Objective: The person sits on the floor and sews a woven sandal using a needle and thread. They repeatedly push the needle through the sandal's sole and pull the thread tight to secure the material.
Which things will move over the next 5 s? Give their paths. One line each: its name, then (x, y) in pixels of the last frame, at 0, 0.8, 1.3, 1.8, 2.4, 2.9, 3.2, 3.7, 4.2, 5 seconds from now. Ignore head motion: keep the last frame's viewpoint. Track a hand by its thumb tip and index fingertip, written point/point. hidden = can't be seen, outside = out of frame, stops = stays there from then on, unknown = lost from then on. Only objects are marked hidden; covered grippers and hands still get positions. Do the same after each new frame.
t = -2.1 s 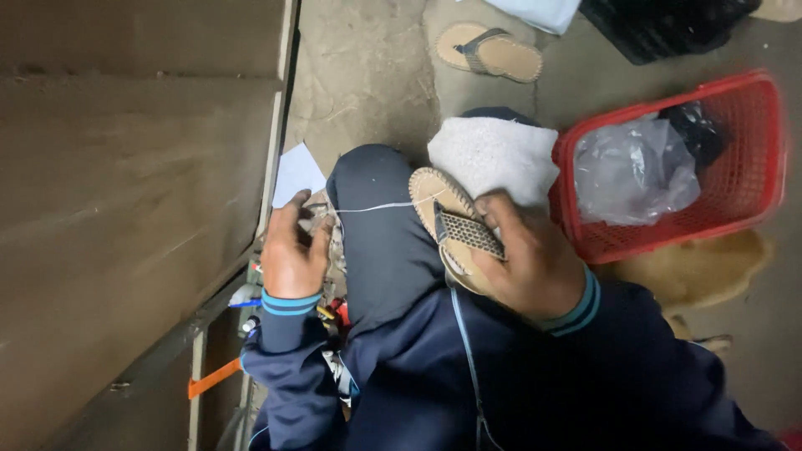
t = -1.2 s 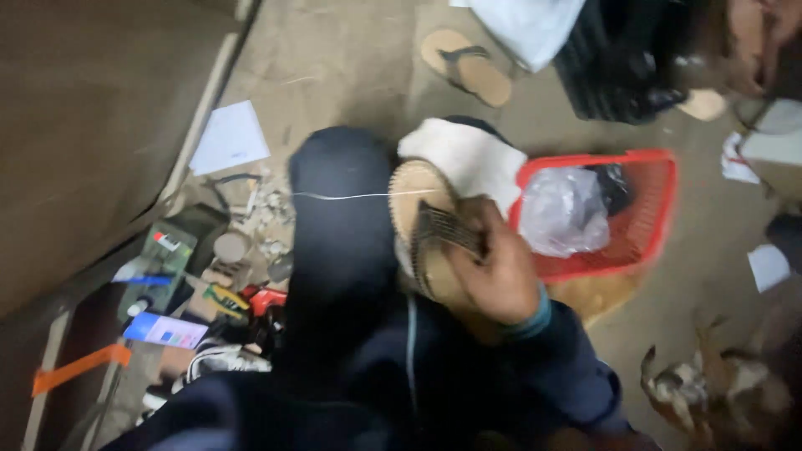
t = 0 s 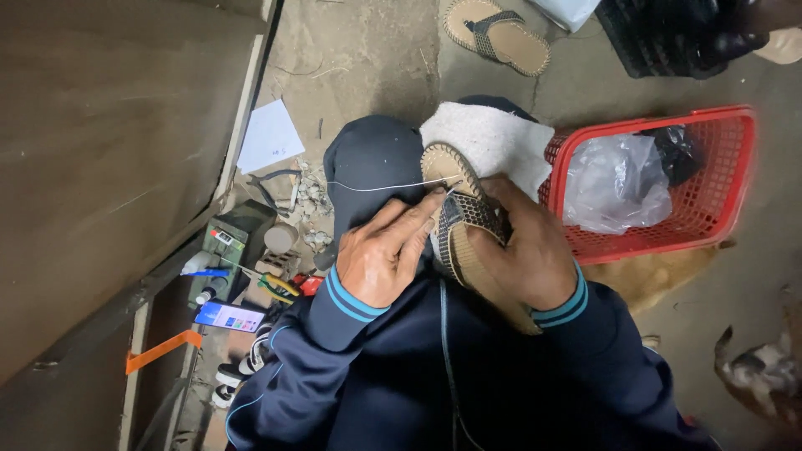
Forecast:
tan sandal with woven strap: (466, 231) (459, 212) (448, 213) (448, 258) (453, 253) (452, 259) (470, 258) (469, 260) (453, 262) (455, 255)
sewing awl needle: (446, 192) (451, 186) (453, 183) (429, 181) (427, 181) (418, 190) (348, 195) (366, 198) (407, 202) (396, 224)
white thread: (382, 188) (382, 188) hidden hidden hidden (436, 185) (386, 190) (389, 188) (406, 184) (410, 192)
left hand: (428, 223)/(444, 197) (418, 199)/(453, 192) (407, 199)/(440, 189) (389, 198)/(409, 185) (414, 190)/(419, 188) (419, 199)/(411, 197) (385, 202)/(337, 212) (377, 202)/(363, 228) (407, 206)/(406, 198) (401, 208)/(382, 229)
right hand: (466, 228)/(477, 184) (466, 226)/(471, 191) (441, 236)/(452, 190) (458, 189)/(464, 161) (485, 213)/(471, 201) (465, 213)/(450, 174) (478, 201)/(476, 156) (518, 261)/(507, 260) (439, 238)/(464, 183) (447, 222)/(465, 200)

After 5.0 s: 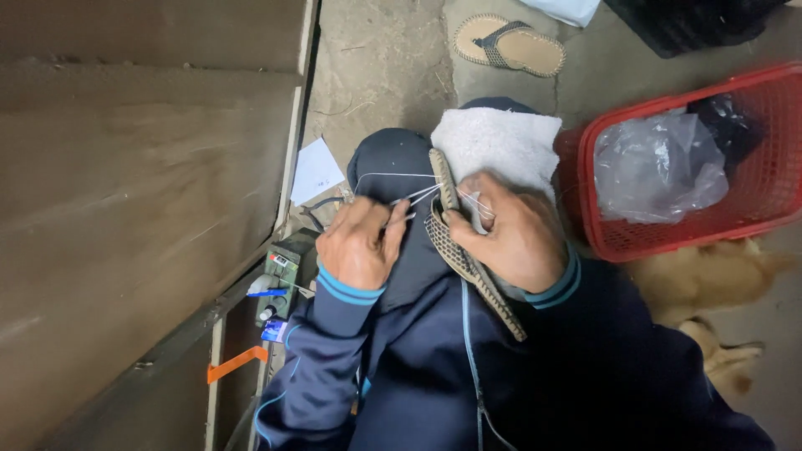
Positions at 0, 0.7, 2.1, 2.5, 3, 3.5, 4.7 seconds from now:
tan sandal with woven strap: (464, 246) (463, 248) (464, 245) (467, 242) (480, 239) (497, 233) (451, 220)
sewing awl needle: (401, 219) (308, 239) (427, 219) (433, 218) (447, 216) (447, 200) (428, 206)
white thread: (419, 193) (396, 196) (378, 203) (379, 203) (379, 206) (379, 205) (463, 199)
left hand: (403, 205)/(390, 225) (293, 248)/(301, 258) (428, 195)/(443, 185) (433, 195)/(445, 184) (451, 193)/(464, 180) (441, 213)/(450, 181) (409, 212)/(432, 196)
right hand: (451, 214)/(467, 193) (477, 197)/(491, 198) (512, 223)/(544, 249) (514, 220)/(534, 226) (475, 230)/(497, 216) (499, 226)/(524, 206) (445, 234)/(464, 214)

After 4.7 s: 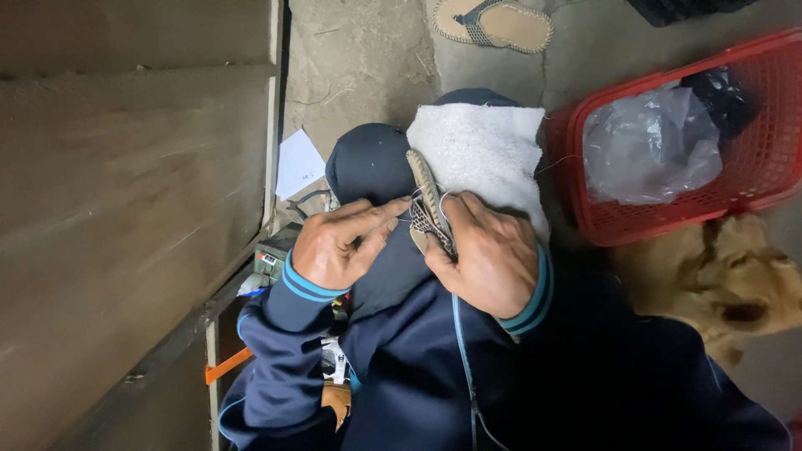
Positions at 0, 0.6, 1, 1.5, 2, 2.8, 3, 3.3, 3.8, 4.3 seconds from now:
tan sandal with woven strap: (432, 223) (430, 217) (425, 220) (435, 249) (443, 254) (445, 258) (441, 257) (441, 262) (444, 253) (457, 242)
sewing awl needle: (406, 213) (409, 205) (410, 201) (412, 195) (418, 194) (356, 211) (337, 224) (371, 220) (380, 217) (405, 215)
white thread: (444, 200) (441, 198) (436, 202) (401, 212) (395, 209) (385, 204) (379, 209) (391, 206) (397, 200) (413, 193)
left hand: (387, 220)/(410, 202) (394, 205)/(422, 193) (395, 208)/(423, 199) (389, 208)/(403, 196) (403, 205)/(405, 202) (386, 218)/(342, 229) (367, 225)/(328, 240) (375, 221)/(365, 242) (387, 220)/(377, 220) (405, 215)/(402, 194)
right hand: (426, 238)/(445, 216) (427, 229)/(442, 210) (422, 235)/(439, 210) (486, 168)/(493, 147) (457, 242)/(446, 242) (442, 202)/(430, 169) (448, 207)/(437, 198) (463, 248)/(453, 257) (429, 234)/(442, 188) (457, 212)/(459, 184)

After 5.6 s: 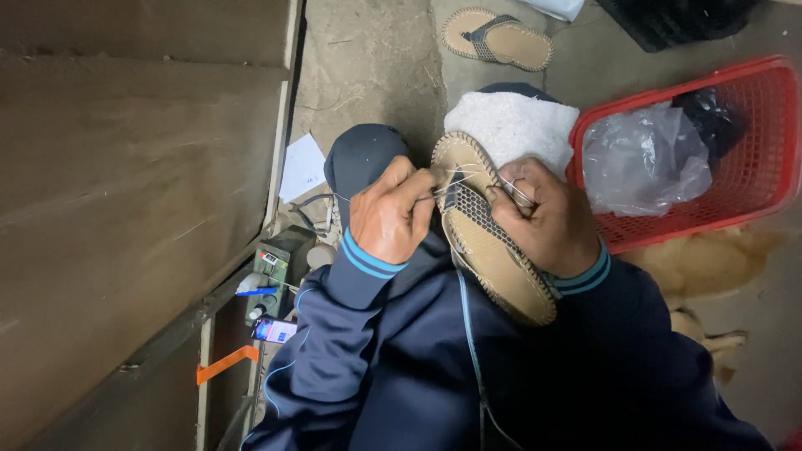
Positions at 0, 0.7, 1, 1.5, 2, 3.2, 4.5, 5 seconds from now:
tan sandal with woven strap: (489, 231) (483, 228) (464, 230) (459, 236) (459, 236) (460, 232) (502, 226) (456, 222)
sewing awl needle: (429, 198) (433, 199) hidden hidden hidden (399, 188) (477, 200) (436, 200)
white thread: (456, 178) (443, 180) (419, 194) (398, 193) (411, 180) stops
left hand: (425, 182)/(435, 189) (426, 204)/(425, 206) (374, 231)/(375, 266) (305, 232)/(317, 257) (400, 195)/(403, 175) (404, 212)/(398, 189) (471, 223)/(484, 206) (411, 224)/(431, 206)
right hand: (496, 192)/(501, 178) (487, 191)/(497, 178) (460, 194)/(475, 180) (564, 180)/(571, 175) (497, 176)/(504, 148) (444, 229)/(470, 208) (509, 212)/(510, 216) (443, 225)/(464, 210)

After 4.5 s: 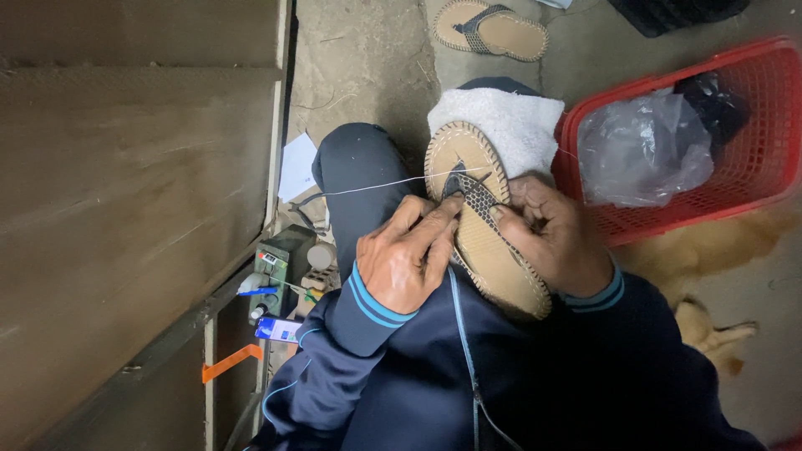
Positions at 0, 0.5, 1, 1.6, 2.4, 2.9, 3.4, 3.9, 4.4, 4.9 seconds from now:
tan sandal with woven strap: (485, 223) (437, 220) (428, 206) (423, 223) (438, 241) (438, 236) (437, 237) (437, 237) (435, 233) (442, 234)
sewing awl needle: (456, 198) (417, 198) (417, 192) (416, 186) (416, 190) (404, 193) (337, 217) (363, 214) (395, 210) (400, 209)
white thread: (391, 183) (391, 183) (391, 183) (391, 183) (417, 188) (430, 191) (381, 200) (386, 191) (395, 195) (404, 187)
left hand: (450, 222)/(463, 205) (393, 224)/(412, 205) (388, 204)/(419, 190) (374, 208)/(404, 194) (401, 197)/(409, 191) (408, 201)/(388, 201) (365, 217)/(326, 221) (377, 216)/(359, 228) (395, 224)/(383, 246) (397, 195)/(385, 204)
right hand: (493, 208)/(495, 212) (426, 224)/(448, 208) (427, 215)/(441, 198) (419, 212)/(430, 189) (447, 203)/(436, 192) (450, 206)/(438, 161) (459, 210)/(445, 204) (496, 283)/(489, 291) (415, 244)/(428, 192) (425, 232)/(451, 203)

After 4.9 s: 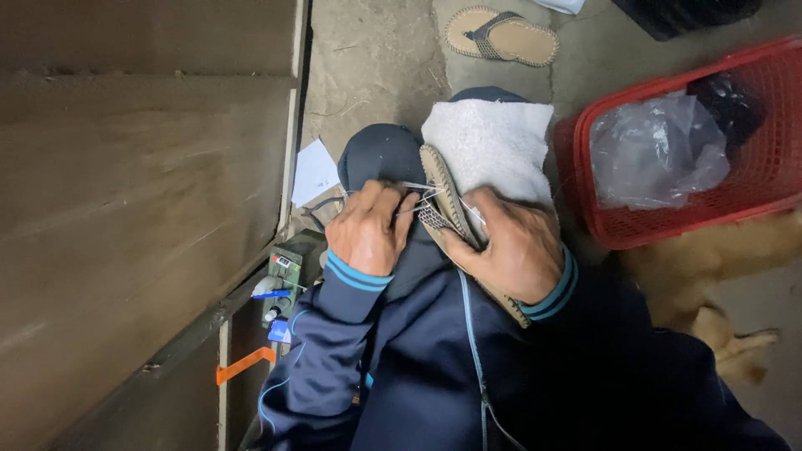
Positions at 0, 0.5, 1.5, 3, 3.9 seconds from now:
tan sandal with woven strap: (459, 233) (462, 232) (459, 238) (510, 235) (507, 212)
sewing awl needle: (416, 209) hidden hidden (428, 249) (475, 203)
white thread: (420, 188) (425, 187) (422, 200) (382, 226) (382, 226)
left hand: (414, 195)/(402, 204) (411, 210)/(410, 211) (402, 215)/(407, 215) (430, 237)/(442, 219) (460, 230)/(473, 202)
right hand: (442, 232)/(467, 203) (443, 230)/(470, 202) (509, 194)/(493, 207) (542, 245)/(542, 212) (544, 231)/(519, 213)

